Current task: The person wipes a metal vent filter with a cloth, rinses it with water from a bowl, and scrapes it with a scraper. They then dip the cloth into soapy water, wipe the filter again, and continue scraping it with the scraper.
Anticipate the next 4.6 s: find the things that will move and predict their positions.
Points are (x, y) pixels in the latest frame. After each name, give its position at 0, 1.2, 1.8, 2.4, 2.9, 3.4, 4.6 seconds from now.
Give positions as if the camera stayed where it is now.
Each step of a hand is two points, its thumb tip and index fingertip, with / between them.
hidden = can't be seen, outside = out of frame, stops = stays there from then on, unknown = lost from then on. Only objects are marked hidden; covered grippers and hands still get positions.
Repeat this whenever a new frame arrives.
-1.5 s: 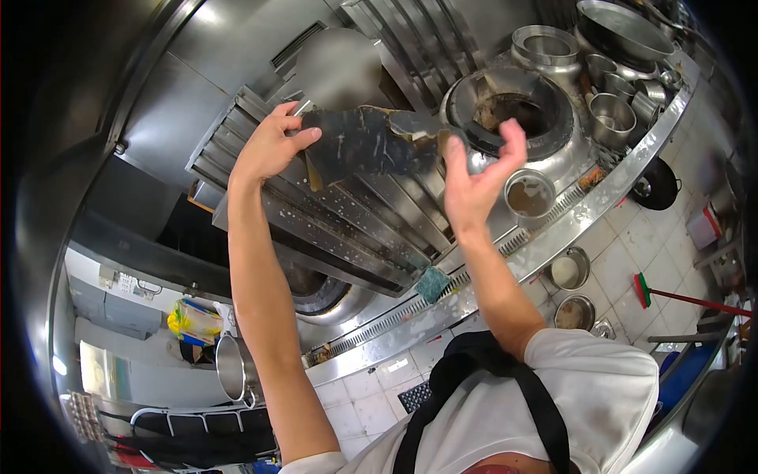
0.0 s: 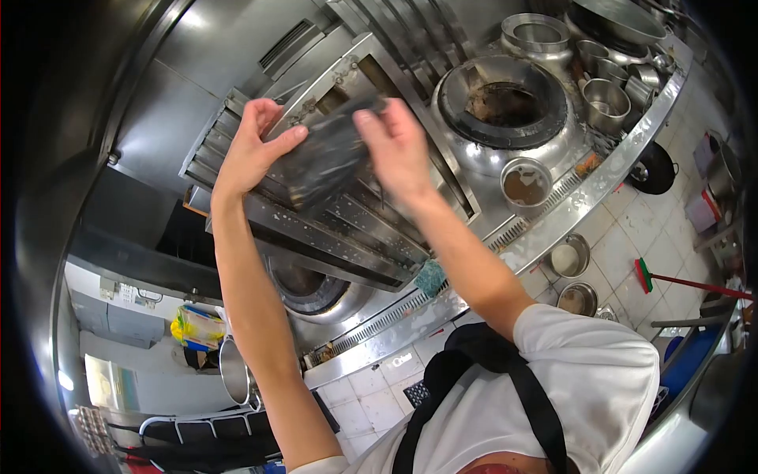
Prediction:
slatted steel vent filter: (349, 190) (349, 176) (345, 160) (346, 157) (343, 161) (347, 161) (344, 151)
dark abrasive sheet: (329, 154) (410, 119) (412, 109) (402, 107) (420, 131) (402, 106) (415, 127)
left hand: (301, 132)/(284, 108) (311, 92)/(288, 109) (310, 89)/(287, 107) (312, 89)/(284, 109) (308, 89)/(280, 105) (308, 90)/(283, 110) (328, 60)/(313, 89)
right hand: (360, 112)/(357, 109) (341, 119)/(339, 114) (349, 107)/(344, 103) (344, 101)/(341, 104) (359, 131)/(358, 129) (347, 91)/(345, 56) (356, 131)/(347, 121)

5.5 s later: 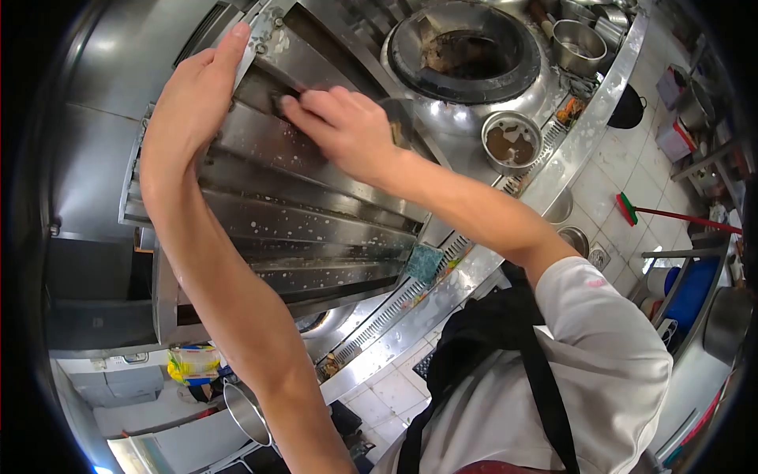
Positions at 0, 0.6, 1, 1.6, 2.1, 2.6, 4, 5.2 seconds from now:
slatted steel vent filter: (290, 190) (291, 189) (291, 202) (300, 212) (301, 205) (299, 208) (302, 206) (266, 259)
dark abrasive sheet: (393, 121) (395, 127) (396, 116) (412, 123) (385, 93) (410, 112) (401, 132) (442, 184)
left hand: (240, 26)/(238, 73) (234, 36)/(228, 67) (238, 36)/(234, 69) (242, 35)/(230, 78) (242, 40)/(231, 77) (244, 35)/(229, 65) (239, 39)/(231, 76) (158, 202)/(160, 222)
right hand: (302, 122)/(281, 99) (314, 132)/(296, 113) (309, 122)/(286, 101) (317, 133)/(300, 113) (293, 112)/(268, 89) (323, 121)/(299, 103) (343, 144)/(307, 133) (413, 106)/(412, 94)

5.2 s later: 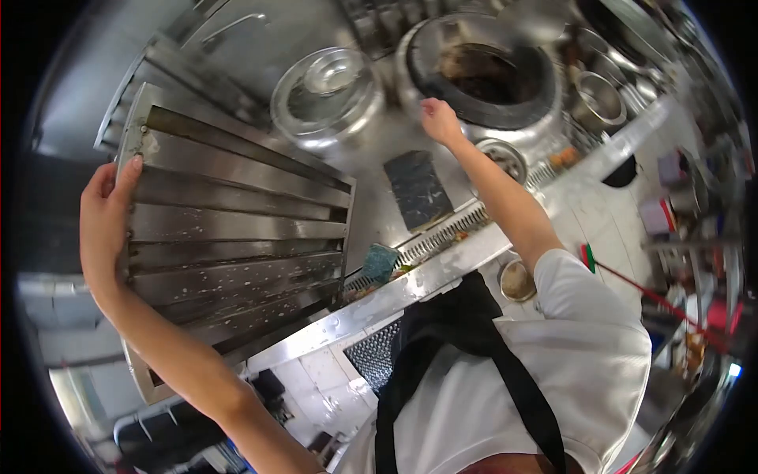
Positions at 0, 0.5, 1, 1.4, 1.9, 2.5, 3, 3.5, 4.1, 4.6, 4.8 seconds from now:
slatted steel vent filter: (231, 237) (209, 207) (229, 229) (239, 254) (248, 264) (245, 285) (243, 306) (235, 286) (240, 264) (239, 238) (246, 244)
shallow steel bowl: (333, 72) (320, 84) (345, 69) (233, 109) (324, 30) (320, 55) (318, 82) hidden hidden hidden (299, 93)
left hand: (137, 158)/(135, 177) (141, 166)/(122, 159) (147, 195)/(115, 181) (146, 186)/(115, 187) (141, 283)/(113, 268) unknown
right hand: (414, 110)/(417, 98) (339, 74)/(343, 61) (375, 49)/(368, 50) (265, 50)/(272, 60) outside unknown

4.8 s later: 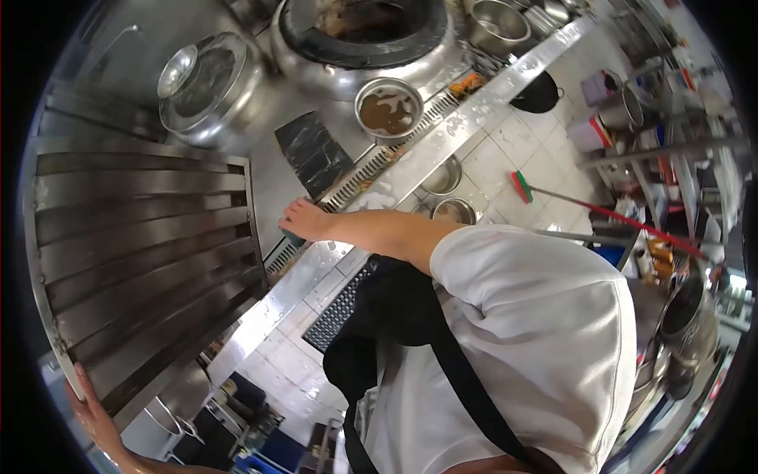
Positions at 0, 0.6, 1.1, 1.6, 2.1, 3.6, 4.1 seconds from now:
slatted steel vent filter: (148, 255) (118, 311) (125, 312) (126, 334) (119, 330) (139, 247) (114, 301)
dark abrasive sheet: (314, 153) (314, 153) (314, 153) (314, 153) hidden (309, 157) (202, 196)
green scouring cloth: (294, 232) (265, 199) (65, 294) (107, 266) (126, 258) (276, 150) (276, 150)
left hand: (77, 373)/(68, 368) (59, 357)/(64, 361) unknown
right hand: (303, 235)/(285, 224) (265, 208)/(254, 188) (74, 292)/(65, 298) (108, 282)/(102, 282) (127, 270)/(117, 272) (297, 138)/(309, 121) (221, 181)/(225, 165)

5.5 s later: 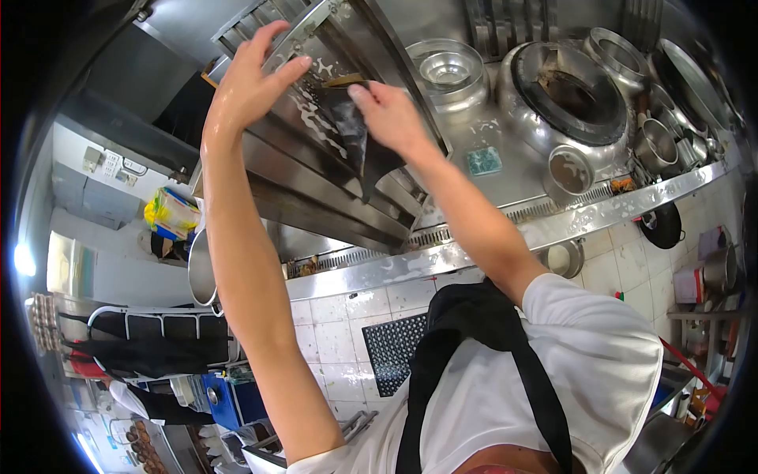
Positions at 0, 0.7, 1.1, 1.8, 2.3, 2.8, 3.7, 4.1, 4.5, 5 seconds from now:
slatted steel vent filter: (332, 142) (350, 131) (372, 132) (374, 129) (369, 133) (370, 136) (384, 108) (375, 132) (377, 133) (377, 127)
dark abrasive sheet: (361, 136) (476, 167) (504, 169) (499, 159) (501, 199) (501, 204) (507, 203) (497, 192) (497, 186) (493, 189)
left hand: (305, 59)/(282, 38) (304, 97)/(287, 64) (301, 85)/(286, 61) (296, 85)/(281, 63) (295, 82)/(282, 61) (291, 82)/(278, 60) (299, 89)/(289, 61) (301, 87)/(289, 65) (305, 84)/(291, 65) (303, 80)/(293, 65)
right hand: (350, 93)/(354, 100) (446, 78)/(463, 87) (518, 160)/(524, 159) (505, 179)/(509, 173) (496, 205)/(496, 179) (496, 209)/(492, 194) (493, 207)/(484, 196) (493, 214)/(493, 207) (492, 199)/(490, 185) (492, 209)/(490, 191)

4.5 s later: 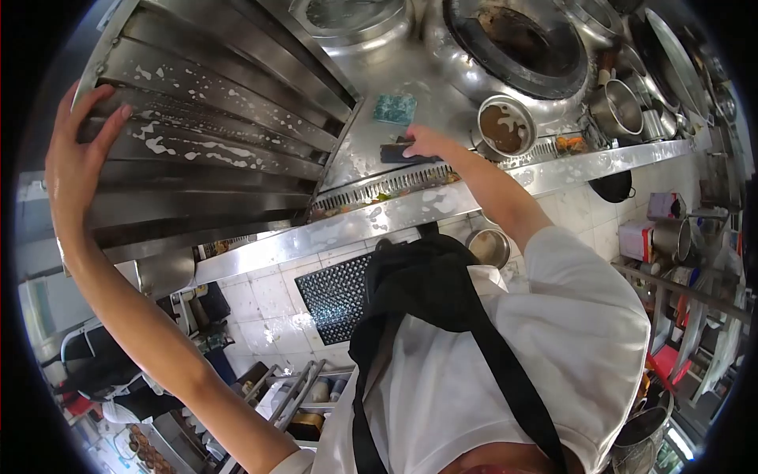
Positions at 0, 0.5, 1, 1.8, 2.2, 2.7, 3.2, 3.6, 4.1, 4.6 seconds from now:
slatted steel vent filter: (219, 130) (216, 124) (178, 126) (151, 148) (164, 120) (168, 109) (182, 111) (184, 112) (184, 108) (184, 104)
dark abrasive sheet: (403, 153) (395, 161) (320, 119) (163, 29) (203, 44) (158, 1) (257, 74) (271, 79) (182, 8) (230, 36)
left hand: (116, 110)/(102, 90) (111, 107)/(103, 89) (109, 23)/(98, 29) (120, 50)/(120, 4) unknown
right hand: (404, 156)/(404, 138) (405, 169)/(402, 147) (316, 114)/(319, 96) (185, 45)/(163, 25) (216, 56)/(202, 31) (194, 40)/(171, 10) (262, 81)/(247, 55) (276, 88)/(260, 61) (221, 48)/(208, 19) (239, 57)/(228, 31)

